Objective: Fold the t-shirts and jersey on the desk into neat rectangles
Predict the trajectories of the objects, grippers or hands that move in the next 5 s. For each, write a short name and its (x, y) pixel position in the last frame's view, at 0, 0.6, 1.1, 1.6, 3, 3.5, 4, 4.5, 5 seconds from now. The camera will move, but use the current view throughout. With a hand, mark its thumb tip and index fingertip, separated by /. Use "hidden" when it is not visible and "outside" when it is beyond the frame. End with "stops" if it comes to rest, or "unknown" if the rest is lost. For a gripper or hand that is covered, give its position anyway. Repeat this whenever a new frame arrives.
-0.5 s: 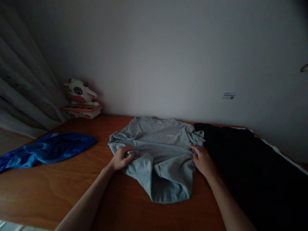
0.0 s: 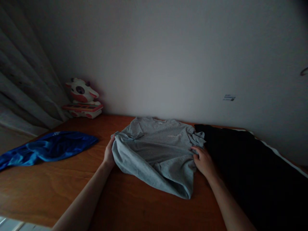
grey t-shirt: (158, 152) (157, 152) (158, 153) (157, 151) (158, 167) (159, 166) (157, 170) (156, 169) (152, 167)
left hand: (117, 134)/(120, 137) (116, 135)/(121, 137) (138, 155)/(138, 146) (120, 136)/(120, 137) (101, 162)/(97, 155) (115, 161)/(113, 152) (109, 170)/(109, 160) (118, 168)/(121, 167) (167, 154)/(165, 144)
right hand: (195, 154)/(190, 148) (186, 153)/(187, 149) (182, 162)/(181, 155) (196, 150)/(194, 151) (207, 198)/(205, 188) (218, 187)/(214, 178) (215, 195)/(211, 182) (213, 193)/(203, 184) (197, 148)/(204, 150)

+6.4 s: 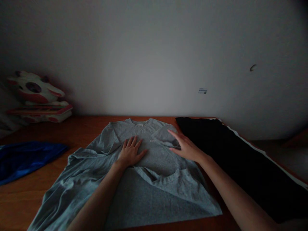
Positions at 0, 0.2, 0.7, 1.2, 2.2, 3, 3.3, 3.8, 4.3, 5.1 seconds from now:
grey t-shirt: (136, 166) (137, 166) (135, 165) (133, 166) (133, 160) (134, 162) (134, 163) (134, 163) (134, 166) (132, 165)
left hand: (146, 150)/(142, 140) (148, 151)/(142, 139) (155, 137)/(151, 137) (151, 133)/(150, 132) (170, 122)/(168, 124) (156, 134)/(156, 130) (179, 138)/(178, 133) (176, 137)/(174, 130) (170, 146)/(168, 138) (131, 152)/(135, 146)
right hand: (172, 146)/(169, 131) (173, 159)/(172, 144) (186, 158)/(181, 153) (190, 159)/(183, 152) (189, 158)/(182, 153) (179, 162)/(179, 158) (183, 156)/(180, 154) (181, 158)/(181, 158) (180, 159)/(181, 160) (138, 138)/(142, 143)

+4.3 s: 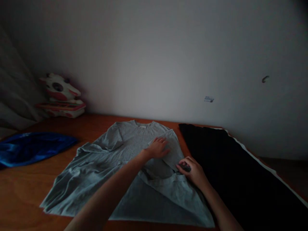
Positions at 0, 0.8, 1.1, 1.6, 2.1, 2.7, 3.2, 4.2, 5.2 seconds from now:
left hand: (169, 150)/(168, 143) (132, 152)/(136, 147) (125, 150)/(130, 141) (114, 142)/(118, 139) (125, 151)/(124, 139) (113, 159)/(112, 156) (120, 129)/(126, 126) (103, 138)/(103, 137) (121, 130)/(118, 126)
right hand: (178, 164)/(179, 166) (139, 139)/(143, 145) (135, 139)/(137, 143) (135, 139)/(136, 142) (130, 142)/(129, 140) (130, 142)/(130, 140) (129, 144)/(129, 141) (128, 145)/(128, 142) (129, 146)/(128, 147)

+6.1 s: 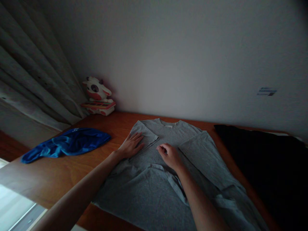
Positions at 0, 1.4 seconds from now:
left hand: (143, 147)/(144, 137) (133, 168)/(134, 155)

